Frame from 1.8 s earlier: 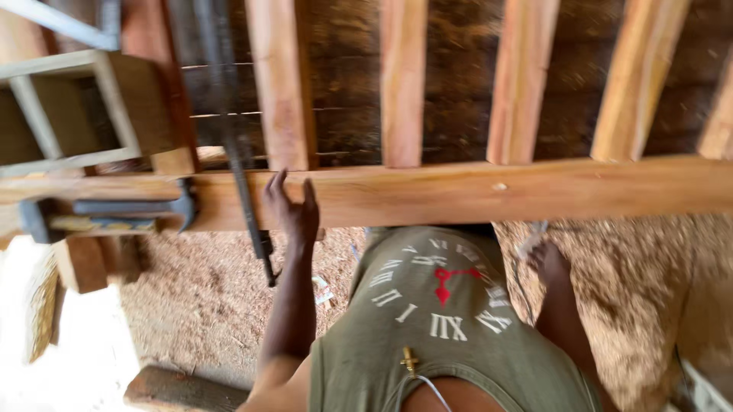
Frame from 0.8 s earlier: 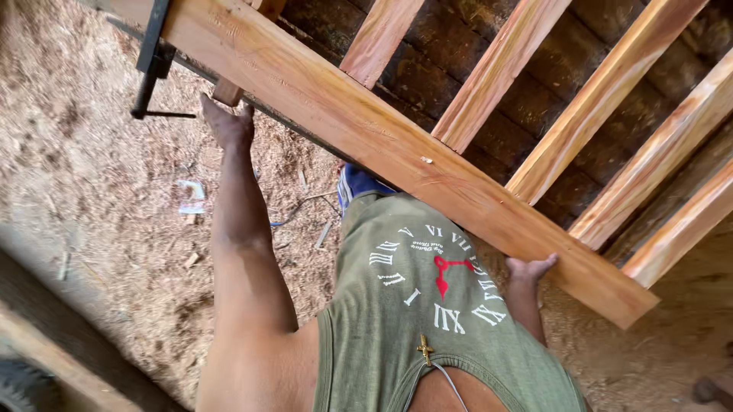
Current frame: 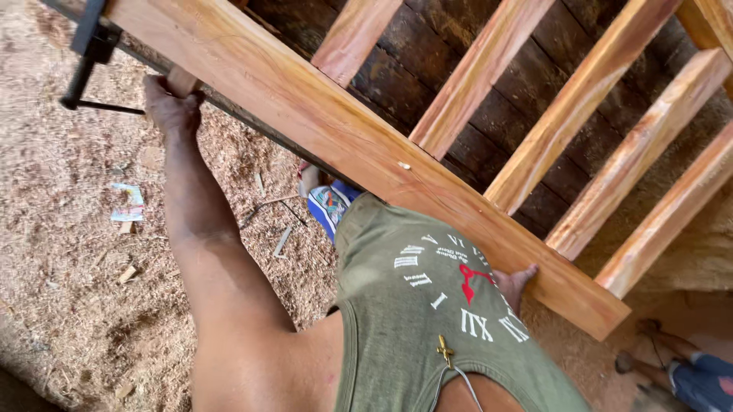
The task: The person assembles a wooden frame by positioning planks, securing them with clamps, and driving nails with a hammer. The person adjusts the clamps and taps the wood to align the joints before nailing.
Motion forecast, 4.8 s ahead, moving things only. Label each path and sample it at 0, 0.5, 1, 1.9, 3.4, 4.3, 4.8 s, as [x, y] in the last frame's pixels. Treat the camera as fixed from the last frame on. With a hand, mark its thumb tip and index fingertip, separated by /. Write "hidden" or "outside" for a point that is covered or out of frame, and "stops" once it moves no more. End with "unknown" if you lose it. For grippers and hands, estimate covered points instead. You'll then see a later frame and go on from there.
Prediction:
narrow loose wooden batten: [183, 80] [272, 29] [328, 100] [326, 194] [436, 153] [446, 149] [446, 149]
slatted wooden frame: hidden hidden hidden hidden [396, 181] [405, 154] [405, 154]
left hand: [193, 79]/[169, 69] [254, 121]/[234, 109] [322, 180]/[304, 175] [298, 268]/[284, 242] [390, 238]/[374, 201] [345, 220]/[323, 199] [139, 157]/[117, 160]

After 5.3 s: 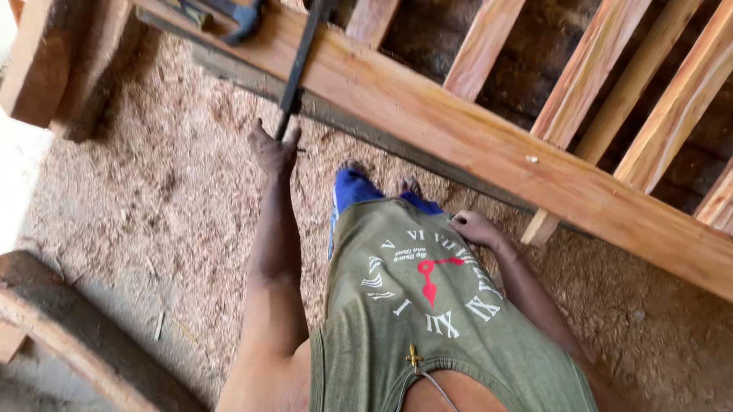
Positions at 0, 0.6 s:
long black metal bar clamp: [298, 69] [359, 73]
left hand: [304, 124]/[255, 111] [364, 139]/[344, 139]
right hand: [446, 222]/[450, 223] [374, 53]/[387, 25]

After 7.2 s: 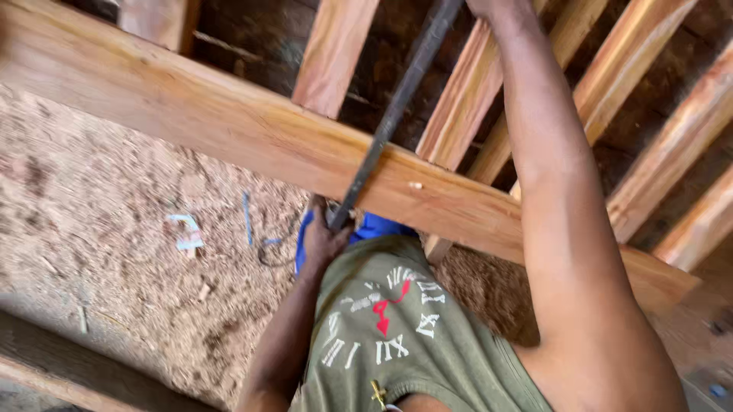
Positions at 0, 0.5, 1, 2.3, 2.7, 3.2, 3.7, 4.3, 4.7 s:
long black metal bar clamp: [392, 117] [387, 122] [393, 140] [372, 178] [372, 192] [372, 192] [374, 194] [379, 178] [371, 193]
left hand: [354, 224]/[322, 202] [360, 223]/[342, 218] [368, 225]/[346, 216] [375, 202]/[340, 186] [324, 233]/[317, 228] [304, 261]/[284, 270] [368, 253]/[341, 217] [345, 224]/[348, 220] [300, 233]/[292, 234]

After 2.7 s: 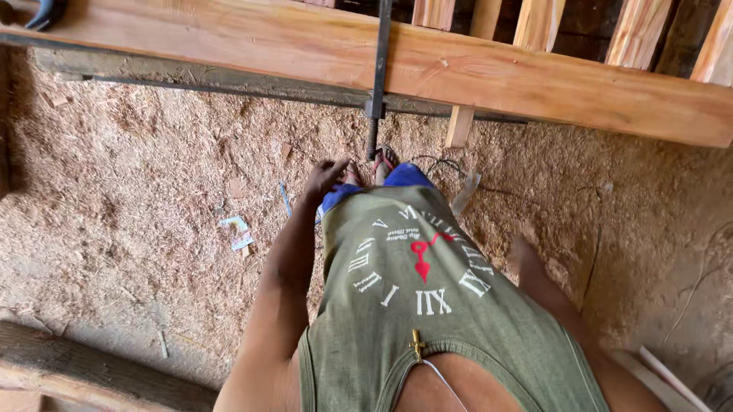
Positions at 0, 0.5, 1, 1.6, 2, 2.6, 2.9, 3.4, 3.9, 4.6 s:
left hand: [352, 153]/[345, 162] [341, 197]/[326, 214] [397, 169]/[365, 149] [371, 156]/[373, 153] [330, 159]/[324, 164] [427, 165]/[434, 171] [403, 127]/[398, 117] [352, 159]/[343, 175] [430, 158]/[445, 165] [323, 172]/[320, 174]
right hand: [507, 237]/[522, 231] [383, 127]/[406, 112] [353, 94]/[357, 96] [357, 103]/[363, 110] [357, 106]/[362, 112] [346, 104]/[350, 106] [353, 99]/[357, 101] [353, 105]/[360, 110] [341, 107]/[342, 109] [354, 112]/[358, 117]

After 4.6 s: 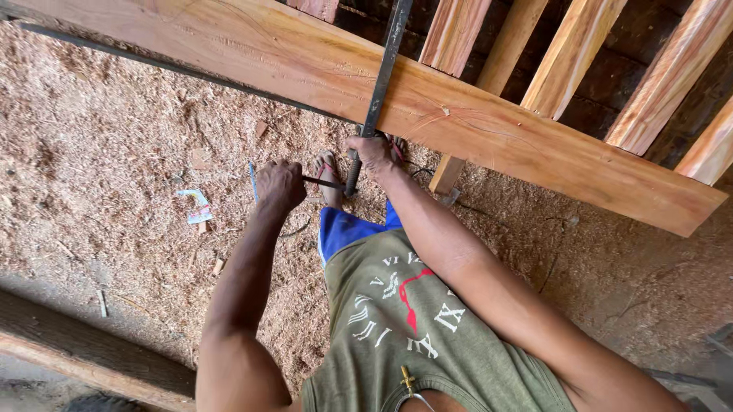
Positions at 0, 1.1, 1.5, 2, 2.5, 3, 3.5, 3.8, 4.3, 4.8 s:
long black metal bar clamp: [379, 94] [384, 114] [407, 112] [430, 135] [391, 117] [378, 95] [346, 91] [334, 80] [350, 53] [360, 48]
narrow loose wooden batten: [498, 71] [498, 71] [498, 71] [498, 71] [498, 71] [498, 71] [498, 71] [498, 71] [482, 79] [506, 103]
left hand: [296, 182]/[292, 183] [397, 159]/[392, 155] [406, 172]/[407, 167] [376, 194]/[375, 190] [344, 203]/[335, 195] [348, 200]/[324, 200] [310, 196]/[265, 203] [325, 213]/[301, 192] [339, 177]/[327, 179] [347, 181]/[333, 182]
right hand: [337, 134]/[342, 139] [344, 142]/[347, 141] [361, 144]/[364, 137] [381, 163]/[381, 163] [355, 155]/[357, 162] [346, 133]/[345, 151] [318, 131]/[330, 157] [398, 183]/[423, 173] [394, 167]/[407, 168] [437, 177]/[443, 176]

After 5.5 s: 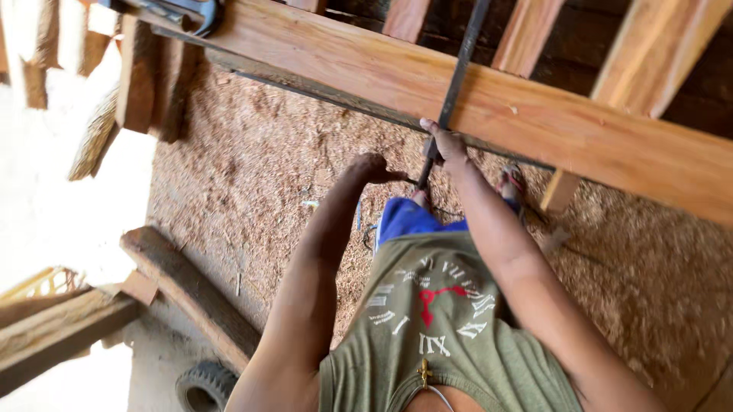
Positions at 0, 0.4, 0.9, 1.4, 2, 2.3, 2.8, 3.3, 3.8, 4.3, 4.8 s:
long black metal bar clamp: [457, 80] [440, 82] [439, 81] [454, 102] [462, 90] [454, 104] [466, 113] [457, 126] [425, 108] [406, 101] [404, 107]
left hand: [411, 179]/[380, 175] [405, 186]/[368, 187] [396, 173]/[372, 184] [386, 172]/[381, 185] [395, 185]/[382, 187] [388, 196]/[383, 188] [366, 238]/[388, 224] [369, 242]/[367, 237] [406, 261]/[410, 250] [425, 269]/[427, 257] [443, 263]/[425, 246]
right hand: [418, 118]/[424, 127] [411, 99]/[422, 108] [412, 104]/[418, 111] [430, 163]/[424, 172] [410, 172]/[407, 186] [406, 174]/[404, 182] [413, 197]/[422, 197] [395, 210]/[406, 216] [379, 206]/[389, 210] [374, 207]/[380, 210] [374, 205]/[378, 207]

